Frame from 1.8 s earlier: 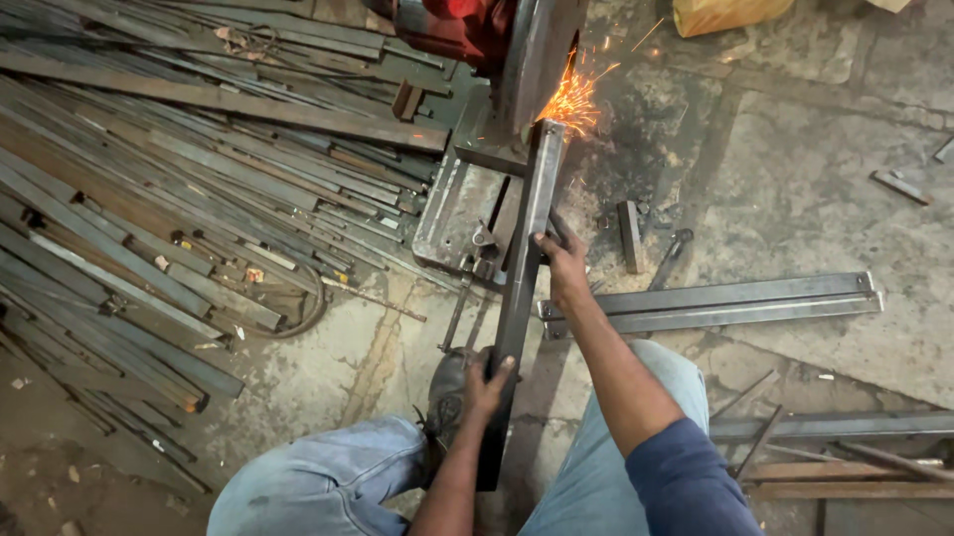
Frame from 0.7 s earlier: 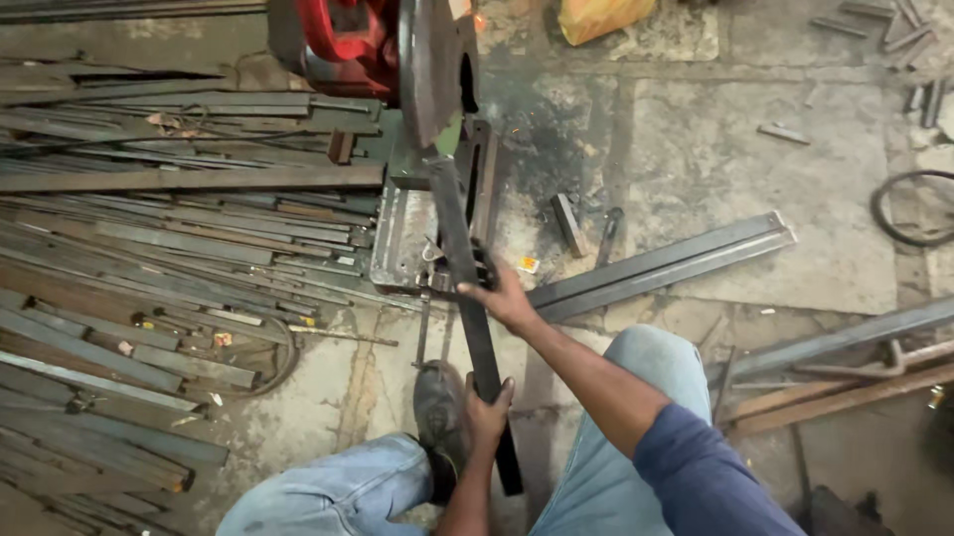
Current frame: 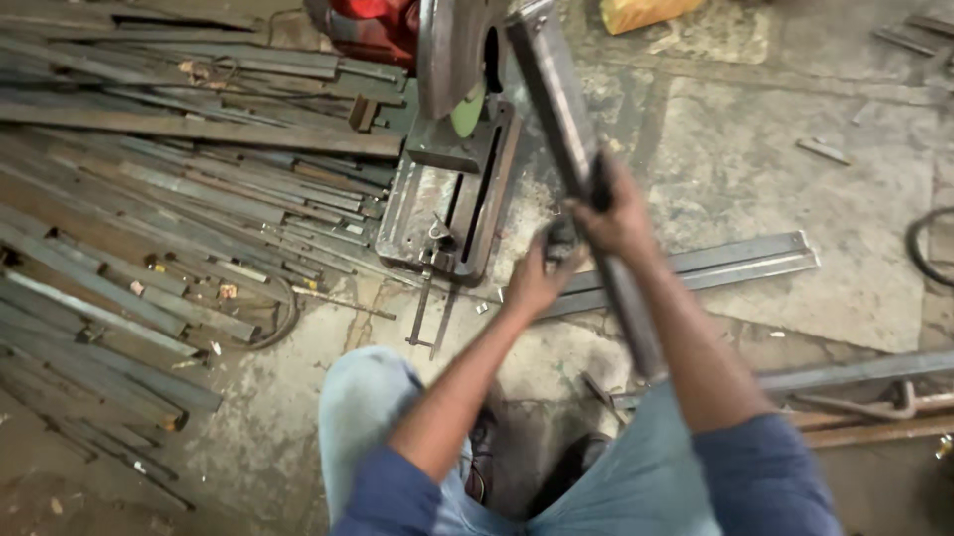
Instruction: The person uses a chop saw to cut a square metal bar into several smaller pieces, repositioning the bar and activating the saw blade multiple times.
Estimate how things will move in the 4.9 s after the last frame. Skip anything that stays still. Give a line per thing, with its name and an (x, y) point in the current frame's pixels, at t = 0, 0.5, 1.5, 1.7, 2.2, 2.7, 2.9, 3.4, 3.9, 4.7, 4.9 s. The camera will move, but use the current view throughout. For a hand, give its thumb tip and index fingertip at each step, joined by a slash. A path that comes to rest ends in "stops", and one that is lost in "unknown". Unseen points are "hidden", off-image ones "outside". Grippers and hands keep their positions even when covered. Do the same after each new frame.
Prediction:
dark square metal tube: (586, 186) (701, 147) (696, 100) (696, 94) (677, 170) (696, 123) (697, 134) (703, 122) (652, 191) (683, 156) (686, 167)
left hand: (579, 256)/(557, 229) (551, 144)/(556, 151) (540, 102)/(546, 103) (539, 100)/(546, 102) (544, 101)/(539, 110) (547, 80)/(551, 91) (549, 78)/(552, 91) (543, 83)/(549, 97) (535, 120)/(528, 123) (533, 113)/(538, 125) (528, 113)/(531, 121)
right hand: (570, 207)/(600, 152) (614, 153)/(582, 109) (601, 103)/(573, 63) (601, 101)/(572, 63) (588, 156)/(580, 109) (628, 130)/(620, 91) (629, 131)/(621, 93) (627, 121)/(613, 84) (606, 173)/(604, 146) (602, 140)/(605, 120) (603, 162)/(610, 128)

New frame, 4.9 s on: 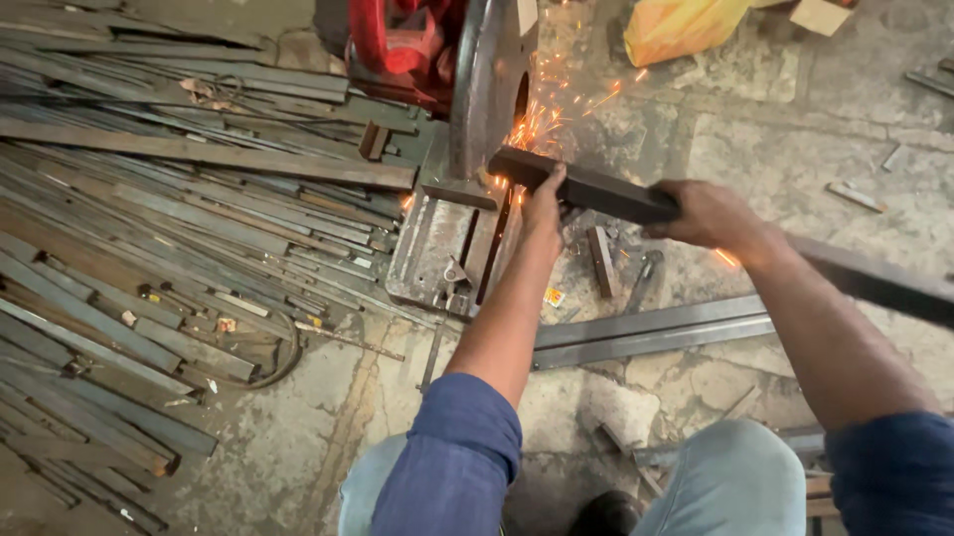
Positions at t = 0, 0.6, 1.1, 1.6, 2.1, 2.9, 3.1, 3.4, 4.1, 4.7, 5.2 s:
dark square metal tube: (730, 235) (733, 212) (740, 225) (624, 335) (652, 394) (634, 292) (688, 293) (725, 268) (715, 263) (720, 250) (720, 248)
left hand: (559, 165)/(560, 172) (548, 175)/(559, 171) (534, 191)/(545, 187) (605, 357)/(575, 318) (679, 502)/(620, 442) (595, 240)/(577, 237) (588, 210)/(577, 212) (570, 188)/(569, 193) (566, 186)/(567, 195) (550, 191)/(559, 190) (546, 200)/(556, 196)
right hand: (644, 228)/(650, 190) (655, 222)/(646, 177) (644, 234)/(634, 193) (632, 348)/(641, 306) (611, 366)/(612, 343) (645, 312)/(647, 271) (653, 282)/(656, 239) (641, 248)/(652, 211) (635, 243)/(645, 207) (652, 244)/(640, 198) (651, 245)/(638, 204)

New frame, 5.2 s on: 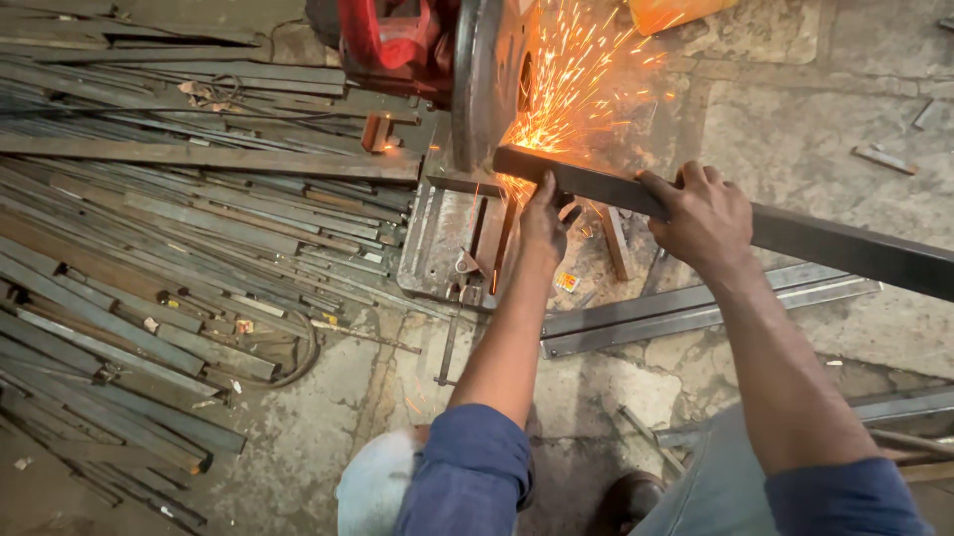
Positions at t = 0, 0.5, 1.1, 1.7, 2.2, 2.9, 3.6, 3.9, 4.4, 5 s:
dark square metal tube: (730, 219) (591, 280) (624, 378) (555, 328) (492, 355) (482, 344) (482, 347) (487, 343) (493, 352) (493, 355)
left hand: (547, 178)/(558, 173) (553, 286)/(520, 252) (605, 442)/(563, 396) (416, 408)/(432, 385) (499, 413)/(461, 383) (502, 405)/(465, 387) (499, 404)/(463, 386) (503, 402)/(469, 393) (520, 406)/(499, 395) (515, 407)/(495, 402)
right hand: (658, 219)/(644, 176) (645, 306)/(621, 260) (669, 372)/(634, 330) (641, 273)/(595, 263) (516, 292)/(501, 296) (485, 250)/(492, 241) (485, 248)/(490, 244) (488, 250)/(496, 251) (489, 267)/(513, 227) (491, 264)/(513, 225)

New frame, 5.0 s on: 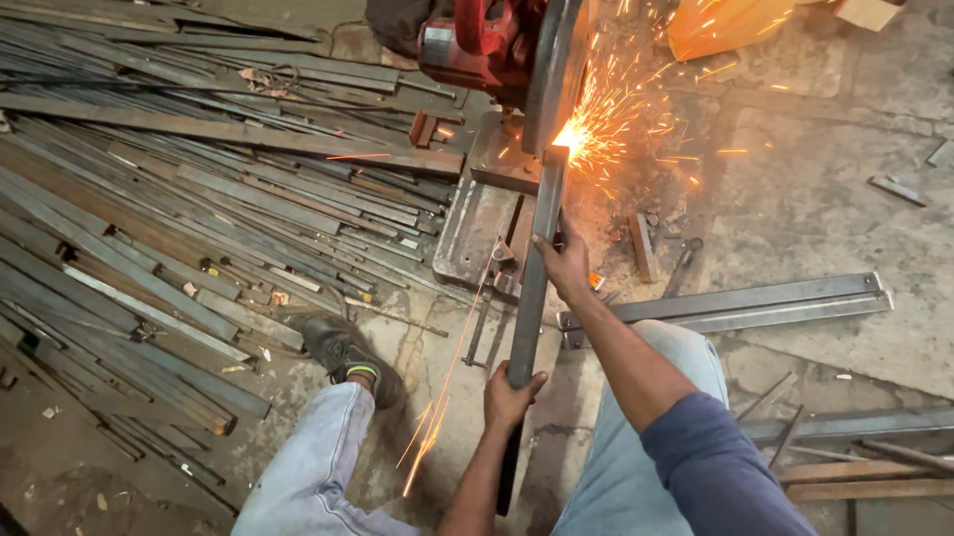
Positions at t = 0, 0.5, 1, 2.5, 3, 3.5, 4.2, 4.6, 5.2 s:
dark square metal tube: (528, 325) (526, 317) (528, 328) (524, 328) (526, 331) (524, 330) (528, 327) (531, 328) (544, 307)
left hand: (545, 375)/(525, 372) (537, 371)/(504, 362) (550, 380)/(522, 366) (531, 371)/(517, 358) (546, 382)/(529, 369) (540, 380)/(527, 366) (539, 378)/(528, 361) (532, 360)/(533, 366) (544, 357)/(541, 360)

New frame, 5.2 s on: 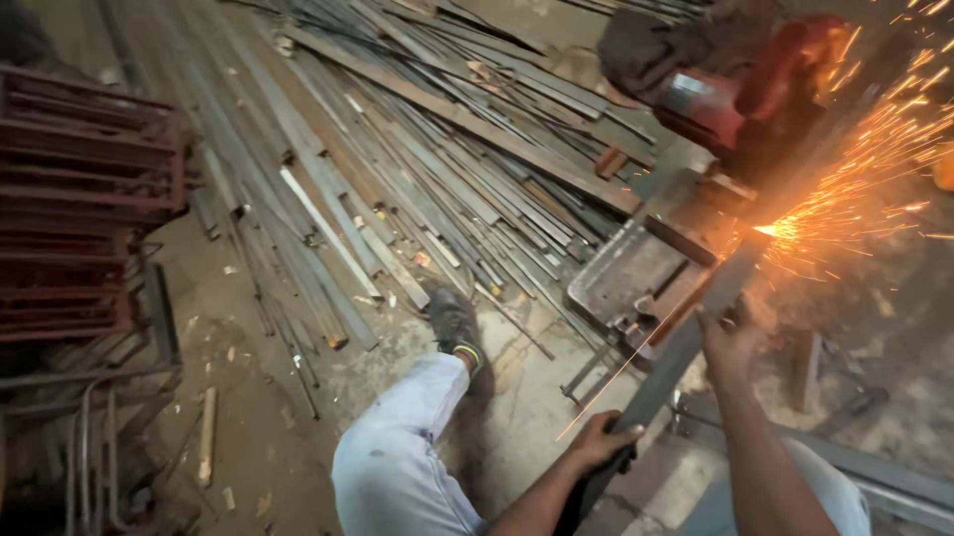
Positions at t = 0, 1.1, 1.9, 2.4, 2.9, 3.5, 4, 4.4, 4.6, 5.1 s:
dark square metal tube: (663, 380) (638, 394) (647, 384) (646, 388) (635, 379) (634, 367) (623, 381) (636, 380) (636, 383) (627, 368)
left hand: (640, 428)/(634, 428) (637, 457)/(606, 433) (631, 424)/(616, 421) (631, 422)/(627, 431) (614, 412)/(611, 419) (611, 416)/(600, 402) (622, 431)/(595, 393) (634, 429)/(611, 401) (625, 417)/(615, 410) (612, 414)/(606, 394)
right hand: (699, 310)/(721, 286) (699, 331)/(665, 316) (724, 291)/(716, 284) (715, 284)/(722, 272) (710, 280)/(722, 268) (714, 288)/(695, 282) (710, 292)/(685, 289) (714, 290)/(705, 280) (704, 295)/(727, 275) (697, 290)/(731, 269)

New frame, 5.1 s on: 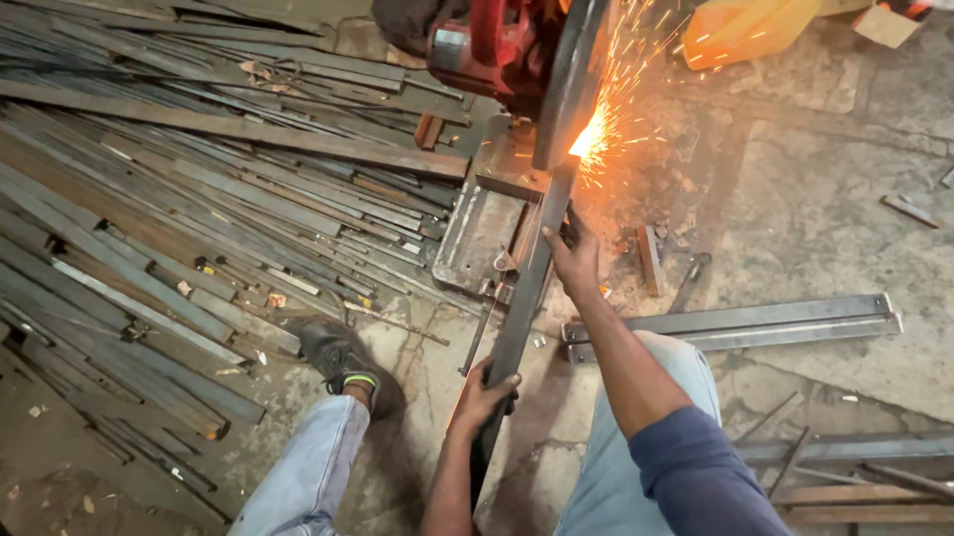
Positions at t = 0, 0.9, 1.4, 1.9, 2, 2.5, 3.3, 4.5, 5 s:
dark square metal tube: (516, 328) (526, 341) (525, 335) (527, 324) (527, 332) (523, 333) (574, 196) (795, 272) (786, 201)
left hand: (519, 377)/(509, 359) (534, 399)/(514, 360) (533, 396)/(512, 369) (528, 385)/(502, 346) (533, 389)/(507, 347) (528, 392)/(501, 353) (604, 355)/(572, 298) (631, 197)/(630, 200) (615, 164)/(615, 160)
right hand: (545, 230)/(567, 198) (540, 232)/(549, 214) (539, 232)/(547, 208) (553, 222)/(552, 214) (547, 227)/(546, 216) (537, 234)/(543, 218) (590, 288)/(634, 233) (808, 270)/(788, 263) (804, 198)/(805, 196)

